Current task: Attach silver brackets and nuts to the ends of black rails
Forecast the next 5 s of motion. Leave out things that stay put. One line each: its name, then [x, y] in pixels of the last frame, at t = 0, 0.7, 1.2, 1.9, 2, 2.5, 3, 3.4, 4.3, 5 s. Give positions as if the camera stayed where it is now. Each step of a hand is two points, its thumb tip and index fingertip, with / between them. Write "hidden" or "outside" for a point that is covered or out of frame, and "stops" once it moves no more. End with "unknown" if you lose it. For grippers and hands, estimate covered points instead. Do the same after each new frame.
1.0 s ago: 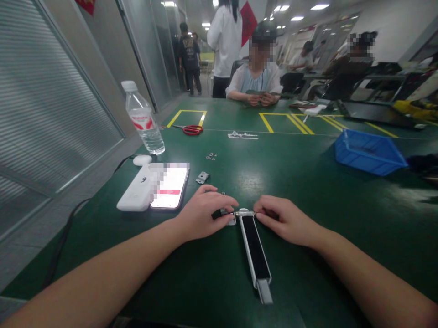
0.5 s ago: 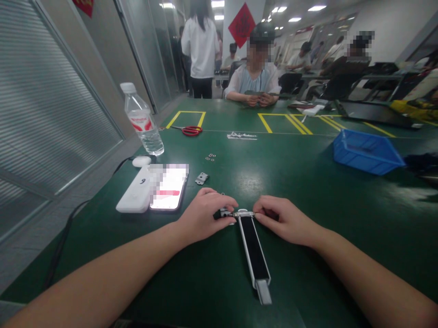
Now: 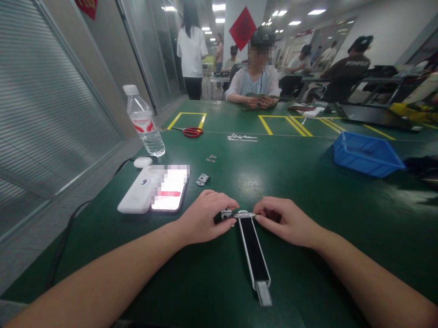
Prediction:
silver metal bracket: [203, 179] [209, 179] [244, 209] [251, 225] [252, 227] [265, 213] [264, 213] [260, 214] [256, 218] [256, 221]
left hand: [233, 221]/[238, 212] [214, 197]/[215, 186] [230, 216]/[243, 222] [243, 246]/[247, 255] [244, 249]/[247, 257] [227, 222]/[228, 219] [228, 219]/[228, 219] [229, 219]/[229, 219] [224, 221]/[227, 218] [224, 220]/[228, 219]
right hand: [257, 217]/[256, 221] [258, 213]/[255, 216] [259, 208]/[253, 205] [254, 230]/[242, 215] [254, 234]/[241, 219] [265, 213]/[262, 205] [262, 214]/[261, 206] [257, 214]/[257, 209] [262, 221]/[257, 221] [261, 220]/[259, 221]

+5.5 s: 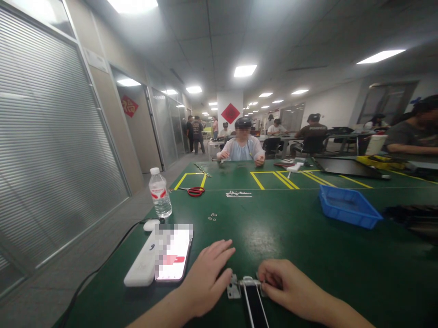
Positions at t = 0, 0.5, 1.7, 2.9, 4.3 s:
left hand: [229, 273]/[238, 254] [231, 276]/[238, 260] [220, 270]/[230, 266] [233, 284]/[237, 279] [237, 291]/[236, 287]

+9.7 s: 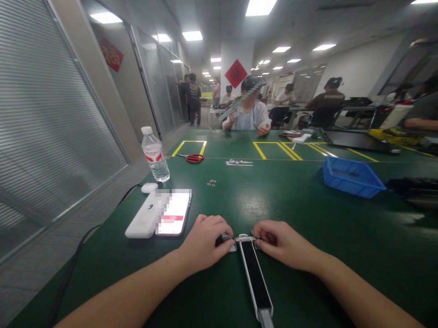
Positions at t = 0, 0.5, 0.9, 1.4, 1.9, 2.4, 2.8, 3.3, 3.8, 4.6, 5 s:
small silver nut: hidden hidden hidden hidden hidden [217, 221] [227, 225] [247, 244] [258, 236] stops
left hand: [231, 242]/[232, 241] [230, 241]/[231, 242] [230, 239]/[232, 243] [230, 241]/[232, 243] [231, 243]/[231, 243] [216, 228]/[221, 220] [224, 229]/[231, 226] [247, 249]/[244, 238] [232, 243]/[236, 240] [230, 243]/[236, 244] [230, 243]/[235, 244]
right hand: [258, 243]/[258, 244] [258, 243]/[258, 244] [259, 243]/[258, 244] [259, 243]/[258, 244] [259, 244]/[258, 245] [258, 243]/[257, 244] [260, 232]/[257, 233] [248, 251]/[245, 247] [260, 239]/[256, 239] [259, 241]/[255, 240] [262, 241]/[260, 241]

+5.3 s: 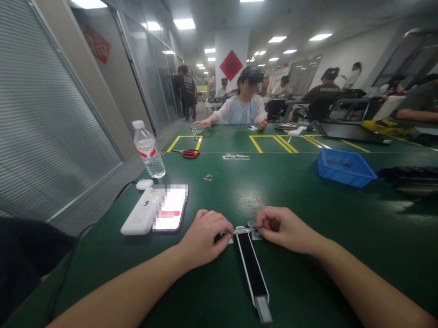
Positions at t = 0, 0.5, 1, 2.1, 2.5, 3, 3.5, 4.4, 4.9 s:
right hand: [260, 233]/[260, 232] [257, 232]/[251, 233] [257, 234]/[254, 234] [255, 231]/[251, 232] [255, 228]/[255, 232] stops

